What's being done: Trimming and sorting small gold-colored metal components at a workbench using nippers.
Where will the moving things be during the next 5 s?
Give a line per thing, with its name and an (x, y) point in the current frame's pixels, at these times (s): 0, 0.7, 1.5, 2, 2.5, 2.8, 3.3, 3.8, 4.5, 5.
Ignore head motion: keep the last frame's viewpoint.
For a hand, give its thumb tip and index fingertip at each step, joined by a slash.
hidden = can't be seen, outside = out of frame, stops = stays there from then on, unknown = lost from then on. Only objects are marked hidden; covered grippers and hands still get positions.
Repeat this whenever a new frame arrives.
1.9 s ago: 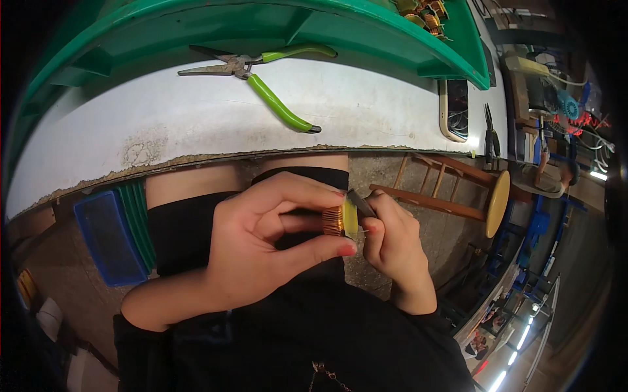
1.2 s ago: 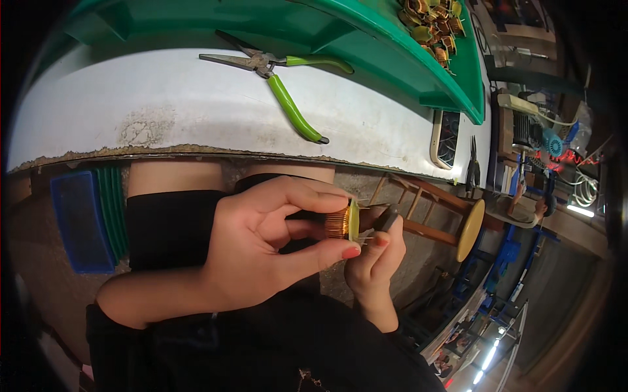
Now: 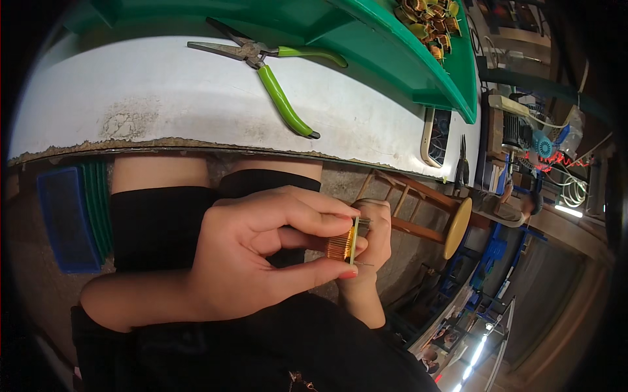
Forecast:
dark needle-nose pliers with yellow handles: (363, 227) (383, 229) (353, 252) (408, 226) (359, 205) (337, 200) (326, 198) (333, 200) (373, 242) (353, 224)
copper coil with yellow base: (341, 242) (333, 226) (332, 234) (398, 171) (397, 9) outside outside outside (298, 188) (286, 213)
copper coil with yellow base: hidden hidden hidden hidden hidden (415, 6) (413, 5) outside (353, 191) (335, 225)
left hand: (329, 278)/(340, 230) (323, 270)/(328, 216) (323, 274)/(328, 226) (385, 241)/(395, 152) (476, 19)/(454, 12) (395, 9)/outside (405, 15)/outside unknown
right hand: (342, 234)/(348, 211) (382, 234)/(361, 217) (337, 260)/(336, 235) (412, 242)/(381, 229) (357, 214)/(345, 210) (338, 212)/(336, 205) (327, 209)/(327, 204) (329, 215)/(320, 216) (377, 260)/(344, 233) (346, 237)/(351, 224)

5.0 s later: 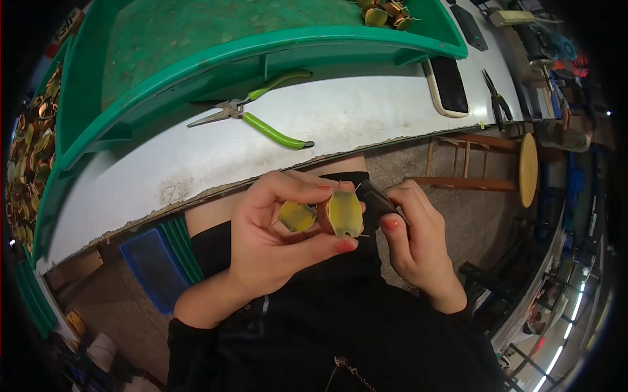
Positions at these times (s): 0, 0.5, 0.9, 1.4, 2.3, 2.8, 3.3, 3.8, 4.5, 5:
dark needle-nose pliers with yellow handles: (383, 205) (377, 205) (379, 209) (378, 204) (379, 205) (376, 208) (370, 204) (374, 202) (377, 220) (373, 220)
copper coil with yellow base: (296, 216) (300, 217) (304, 217) (305, 217) (314, 205) (319, 212) (317, 209) (315, 212) stops
copper coil with yellow base: (341, 214) (345, 218) (348, 224) (350, 214) (351, 207) (359, 219) (354, 211) stops
left hand: (346, 246)/(325, 186) (343, 255)/(331, 203) (339, 254)/(339, 210) (347, 246)/(345, 208) (330, 212)/(345, 186) (337, 217)/(354, 198) (353, 235)/(349, 196) (355, 238)/(344, 193) (355, 241)/(343, 196) (356, 239)/(346, 200)
right hand: (379, 219)/(382, 205) (373, 218)/(379, 204) (374, 218)/(382, 208) (370, 211)/(385, 202) (371, 211)/(376, 199) (365, 215)/(375, 198) (359, 215)/(374, 201) (360, 212)/(376, 194) (366, 225)/(379, 205) (360, 226)/(378, 210)

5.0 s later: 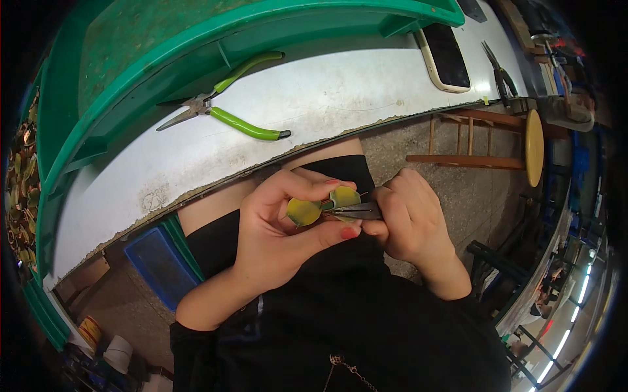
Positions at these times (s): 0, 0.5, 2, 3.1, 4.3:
dark needle-nose pliers with yellow handles: (367, 211) (395, 184) (374, 191) (398, 186) (394, 218)
left hand: (347, 235)/(331, 193) (332, 226)/(330, 188) (349, 239)/(329, 188) (360, 247)/(335, 194) (362, 255)/(335, 199)
right hand: (353, 218)/(373, 200) (396, 201)/(396, 198) (368, 204)/(379, 196) (390, 196)/(390, 185) (379, 230)/(381, 205)

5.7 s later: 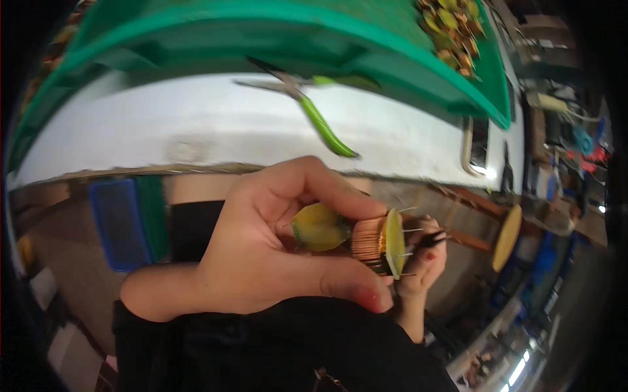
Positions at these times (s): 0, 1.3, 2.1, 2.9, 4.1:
dark needle-nose pliers with yellow handles: (428, 240) (399, 236) (430, 201) (380, 195) (365, 206)
copper coil with yellow base: (320, 227) (326, 243) (197, 96) hidden hidden
copper coil with yellow base: (379, 242) (381, 254) (302, 77) hidden hidden
left hand: (355, 297)/(356, 214) (370, 299)/(365, 237) (344, 144)/(304, 75) unknown
right hand: (428, 246)/(407, 235) (391, 242)/(387, 228) (434, 212)/(402, 212) (384, 207)/(377, 208) (364, 223)/(367, 212)

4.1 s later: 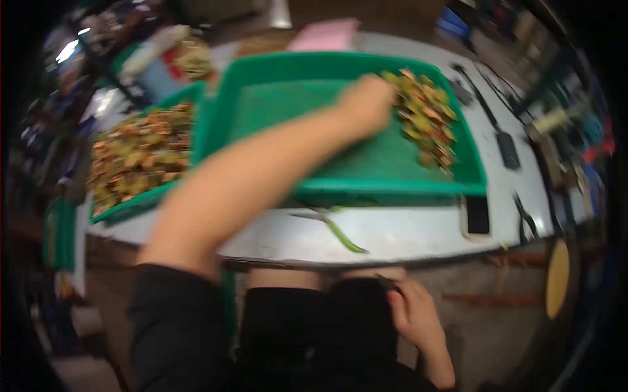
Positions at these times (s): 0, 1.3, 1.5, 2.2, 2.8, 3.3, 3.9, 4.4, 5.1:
dark needle-nose pliers with yellow handles: (390, 284) (410, 311) (419, 306) (403, 289) (399, 291) (397, 289) (407, 290) (399, 295) (395, 295)
copper coil with yellow base: hidden (383, 258) (371, 270) (378, 287) (378, 292) (377, 289) (379, 289) (380, 296) (380, 300)
left hand: (378, 102)/(382, 97) (370, 280)/(373, 230) (365, 301)/(355, 259) (367, 311)/(370, 277) (366, 315)/(370, 283) (365, 313)/(368, 281) (363, 293)/(376, 271) (365, 288)/(386, 276) (365, 291)/(386, 279)
right hand: (389, 296)/(392, 288) (417, 320)/(390, 311) (419, 319)/(401, 316) (399, 299)/(405, 293) (394, 300)/(398, 289) (394, 294)/(403, 288) (402, 298)/(406, 291) (393, 301)/(402, 293) (390, 301)/(402, 291)

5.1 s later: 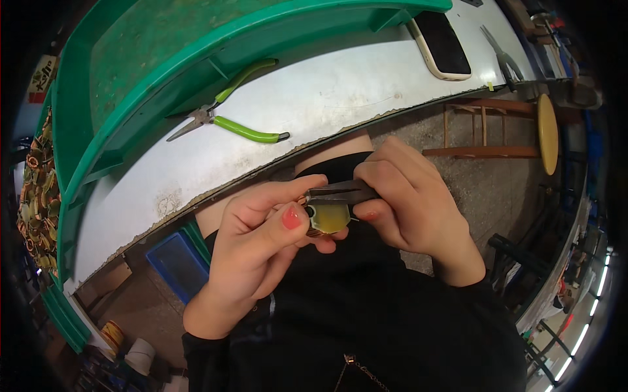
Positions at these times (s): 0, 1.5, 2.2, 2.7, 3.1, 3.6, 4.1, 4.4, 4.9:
dark needle-nose pliers with yellow handles: (353, 192) (377, 198) (356, 206) (357, 201) (378, 177) (361, 189) (363, 192) (360, 188) (376, 189)
copper coil with yellow base: (328, 216) (302, 189) (320, 200) (323, 193) (313, 201) (333, 211) (334, 214) (329, 207) (338, 208)
left hand: (294, 214)/(325, 174) (313, 227)/(289, 164) (330, 241)/(306, 183) (330, 231)/(310, 174) (286, 208)/(318, 169) (298, 208)/(342, 190) (301, 203)/(344, 195) (333, 233)/(326, 172) (346, 246)/(320, 194)
right hand: (348, 206)/(361, 181) (366, 211)/(377, 189) (348, 214)/(366, 190) (352, 209)/(374, 190) (388, 187)/(386, 192) (372, 199)/(372, 198) (376, 202)/(375, 201) (372, 203)/(372, 198) (366, 201)/(380, 188)

